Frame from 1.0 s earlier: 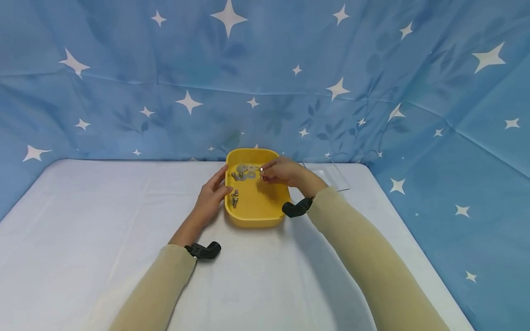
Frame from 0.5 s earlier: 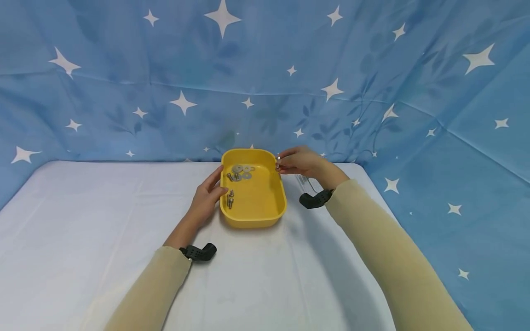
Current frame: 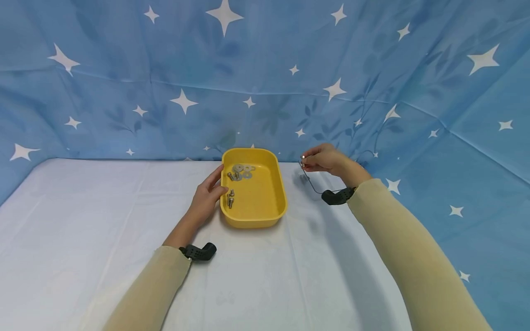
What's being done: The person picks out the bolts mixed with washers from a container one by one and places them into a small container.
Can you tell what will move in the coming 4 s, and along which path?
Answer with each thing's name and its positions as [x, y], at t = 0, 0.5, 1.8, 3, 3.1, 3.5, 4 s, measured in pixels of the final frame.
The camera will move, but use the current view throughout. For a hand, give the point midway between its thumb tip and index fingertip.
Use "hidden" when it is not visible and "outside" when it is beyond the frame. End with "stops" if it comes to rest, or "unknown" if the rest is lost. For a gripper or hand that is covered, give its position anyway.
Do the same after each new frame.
silver metal bolt: [303, 161] [315, 166] [310, 178] stops
right hand: [306, 158] [318, 164] [315, 177] [295, 158] [289, 159] [269, 171] [252, 184]

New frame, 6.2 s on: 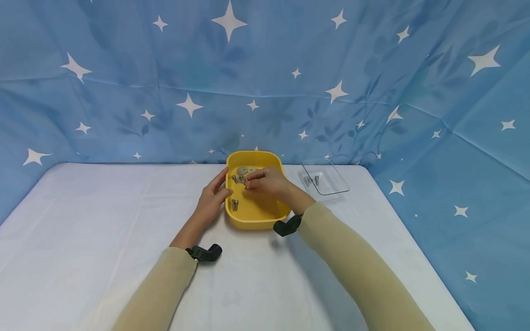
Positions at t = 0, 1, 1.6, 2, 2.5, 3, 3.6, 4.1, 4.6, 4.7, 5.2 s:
silver metal bolt: [246, 183] [300, 164] [318, 172] [318, 177] [317, 179] [318, 180] hidden hidden [323, 177] stops
right hand: [249, 182] [304, 162] [321, 169] [320, 175] [320, 178] [321, 178] [317, 167] [290, 165] [263, 183] [259, 187] [245, 199]

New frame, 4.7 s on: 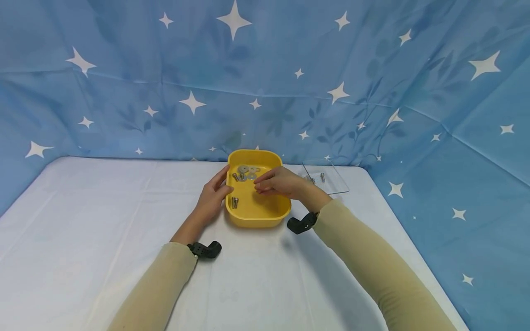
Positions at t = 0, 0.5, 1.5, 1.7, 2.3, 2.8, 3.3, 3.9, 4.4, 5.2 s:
silver metal bolt: [236, 202] [236, 202] [235, 201] [235, 201] [240, 200] [251, 193] [270, 181] [308, 170] [319, 171] [318, 179]
right hand: [259, 185] [245, 197] [234, 200] [234, 200] [242, 196] [253, 189] [271, 177] [310, 166] [321, 169] [322, 178]

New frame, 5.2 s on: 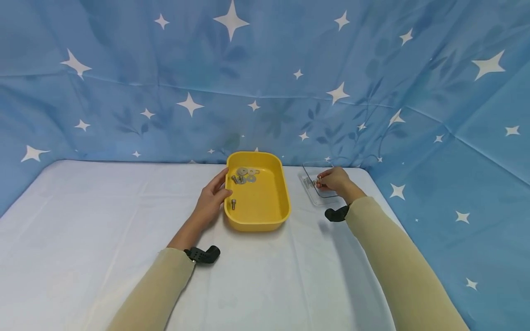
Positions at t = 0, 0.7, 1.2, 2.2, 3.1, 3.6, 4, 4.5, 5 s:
right hand: [322, 180] [321, 179] [323, 177] [298, 166] [251, 195] [241, 198] [236, 198] [234, 202] [239, 195]

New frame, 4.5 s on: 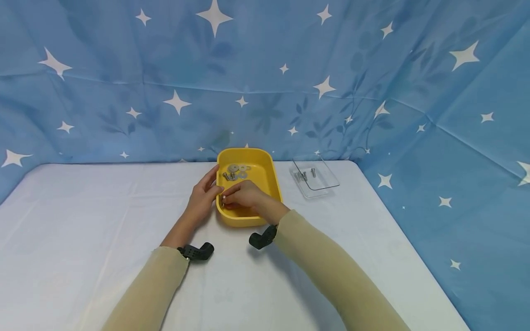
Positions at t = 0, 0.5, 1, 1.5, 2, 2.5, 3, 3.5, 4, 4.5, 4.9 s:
silver metal bolt: [224, 200] [228, 195] [253, 175] [292, 164] [307, 168] [308, 174] [308, 173] [309, 174] [316, 174] stops
right hand: [225, 199] [230, 192] [256, 172] [294, 159] [310, 164] [311, 171] [312, 172] [313, 172] [299, 158] [266, 161] [246, 169]

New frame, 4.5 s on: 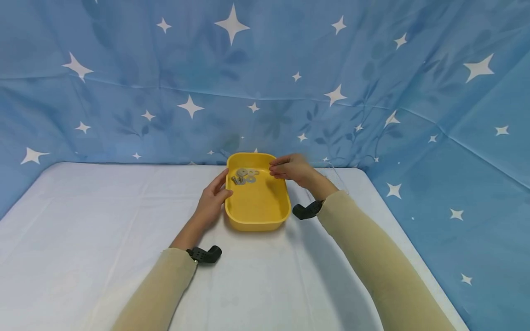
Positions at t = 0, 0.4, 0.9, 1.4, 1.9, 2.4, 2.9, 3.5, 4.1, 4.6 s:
silver metal bolt: [234, 180] [234, 180] [234, 180] [234, 180] [231, 183] [230, 182] [240, 177] [273, 169] [307, 168] [321, 175]
right hand: [276, 166] [256, 173] [243, 175] [239, 174] [237, 178] [233, 180] [243, 176] [275, 166] [309, 165] [324, 172]

